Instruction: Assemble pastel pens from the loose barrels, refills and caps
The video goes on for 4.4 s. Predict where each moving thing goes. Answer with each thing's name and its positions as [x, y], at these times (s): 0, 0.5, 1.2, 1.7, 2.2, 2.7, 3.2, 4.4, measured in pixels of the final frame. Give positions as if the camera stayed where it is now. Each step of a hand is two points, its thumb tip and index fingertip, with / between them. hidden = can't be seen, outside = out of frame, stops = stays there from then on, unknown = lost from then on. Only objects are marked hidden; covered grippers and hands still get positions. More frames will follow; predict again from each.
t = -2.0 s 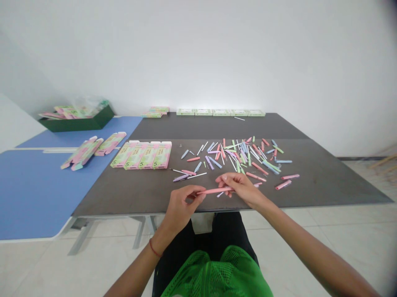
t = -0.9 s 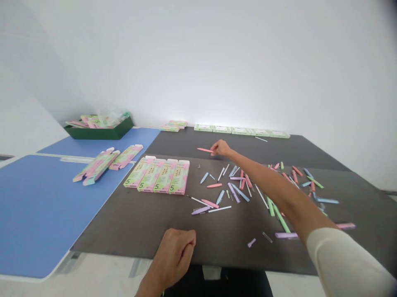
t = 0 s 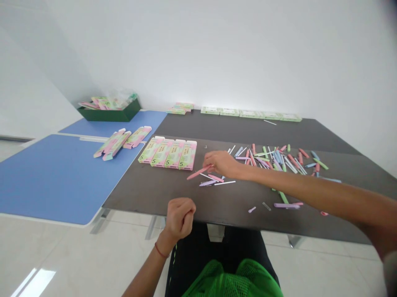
assembled pink pen: [198, 172] [219, 158] [194, 194] [199, 194] stops
lilac pen barrel: [286, 206] [286, 206] [286, 206] [286, 206] [286, 206] [286, 206] [282, 202] [269, 188]
left hand: [192, 210]/[189, 220] [191, 208]/[197, 207] [186, 192]/[191, 193] [220, 221]/[226, 230] [228, 224]/[225, 232] [226, 223]/[223, 233] [227, 224]/[224, 235] [227, 228]/[226, 236]
right hand: [209, 169]/[205, 170] [227, 161]/[226, 159] [199, 202]/[202, 197] [285, 194]/[280, 196] [296, 231]/[305, 243] [294, 192]/[290, 193] [292, 206]/[292, 208] [276, 195]/[272, 196]

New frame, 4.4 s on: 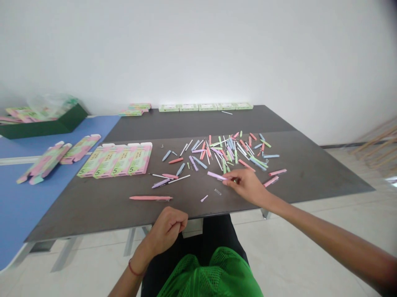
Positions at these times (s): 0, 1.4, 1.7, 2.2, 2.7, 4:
lilac pen barrel: [216, 176] [208, 178] stops
pink tapered pen barrel: hidden hidden [210, 149] [205, 175] [222, 208] [207, 234]
left hand: [179, 225]/[176, 233] [179, 226]/[176, 235] [180, 225]/[176, 234] [191, 198]/[197, 189] [216, 212]/[219, 211] [202, 236]/[207, 235]
right hand: [223, 181]/[221, 183] [209, 150]/[213, 151] [208, 151]/[211, 148] [206, 179]/[209, 184] [223, 210]/[222, 204] [217, 161]/[219, 159]

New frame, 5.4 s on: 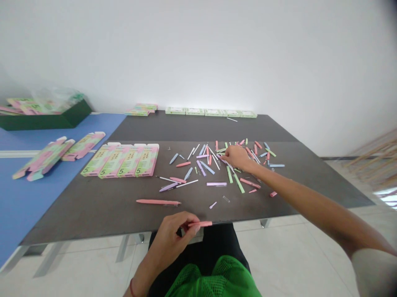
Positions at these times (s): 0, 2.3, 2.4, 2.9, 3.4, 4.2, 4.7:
pink tapered pen barrel: [200, 224] [188, 215] [187, 215] [188, 219] stops
white pen refill: hidden hidden [216, 154] [213, 152] [221, 193] [222, 205] [222, 205]
tiny metal pen spring: hidden hidden hidden hidden [203, 186] [209, 206] [211, 205]
left hand: [199, 225]/[199, 229] [183, 217]/[187, 214] [182, 217]/[187, 214] [184, 219]/[187, 204] [204, 193]/[203, 184] [208, 211]/[207, 204] [209, 212]/[208, 204]

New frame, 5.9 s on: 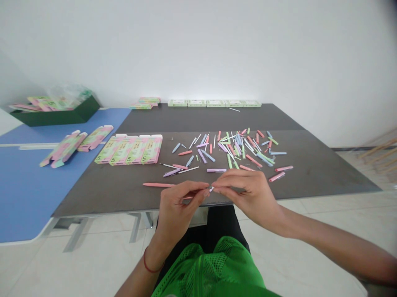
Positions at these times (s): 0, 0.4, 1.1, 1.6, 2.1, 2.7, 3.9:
pink tapered pen barrel: [188, 198] [189, 197] [189, 196] [195, 194] [196, 195] [196, 197] [203, 198]
white pen refill: [214, 189] [212, 189] [210, 189] [208, 191] [206, 194] [211, 193] [214, 195]
left hand: [208, 191]/[210, 188] [209, 193]/[210, 192] [187, 198]/[191, 195] [190, 198]/[193, 195] [191, 199]/[196, 195] [197, 200]/[200, 197] [203, 200]/[203, 202]
right hand: [216, 187]/[212, 192] [219, 190]/[205, 194] [216, 190]/[210, 191] [213, 193]/[207, 195] [210, 195]/[204, 198] [202, 187]/[202, 188] [212, 169]/[204, 181]

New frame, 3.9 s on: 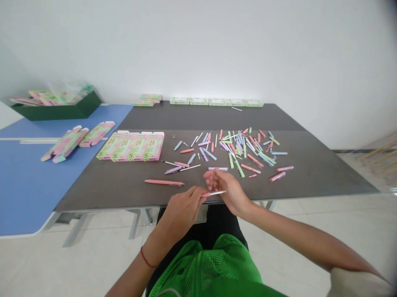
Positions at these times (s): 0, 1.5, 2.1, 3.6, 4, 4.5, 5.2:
pink tapered pen barrel: [204, 196] [196, 193] [192, 193] [189, 187] stops
white pen refill: [216, 193] [205, 193] [202, 194] [203, 189] stops
left hand: [205, 198]/[204, 199] [192, 195]/[195, 195] [189, 196]/[195, 191] [188, 196]/[197, 189] [188, 195]/[196, 188] [184, 194]/[195, 186] [196, 180]/[202, 169]
right hand: [215, 167]/[206, 178] [260, 162]/[256, 162] [274, 164]/[270, 162] [221, 140]/[222, 140] [226, 141]/[224, 140] [223, 140]/[222, 140] [220, 146]/[222, 144]

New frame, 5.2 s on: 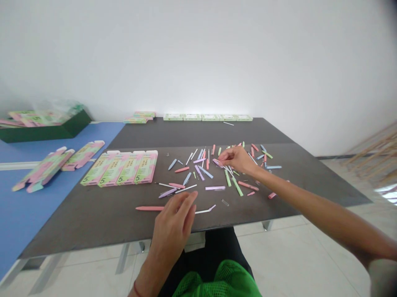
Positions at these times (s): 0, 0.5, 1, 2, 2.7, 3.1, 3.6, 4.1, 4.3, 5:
small pink pen plunger: [221, 162] [225, 212] [213, 211] [192, 226] [190, 224] [202, 224] [208, 224] [212, 227] [215, 227] [220, 255]
small lilac pen plunger: [212, 208] [212, 208] [212, 208] [212, 208] [213, 199] stops
left hand: [193, 206]/[199, 194] [224, 212]/[226, 211] [213, 211]/[216, 212] [187, 228]/[190, 228] [185, 228]/[189, 228] [196, 228]/[200, 225] [204, 231]/[208, 228] [210, 229]/[213, 227] [211, 232]/[214, 234] [213, 258]/[218, 262]
right hand: [216, 164]/[218, 161] [224, 220]/[229, 214] [222, 171]/[219, 170] [217, 203]/[212, 203] [215, 194]/[212, 195] [214, 219]/[212, 215] [214, 227]/[211, 223] [213, 227]/[211, 221] [226, 203]/[220, 199] [229, 161]/[224, 159]

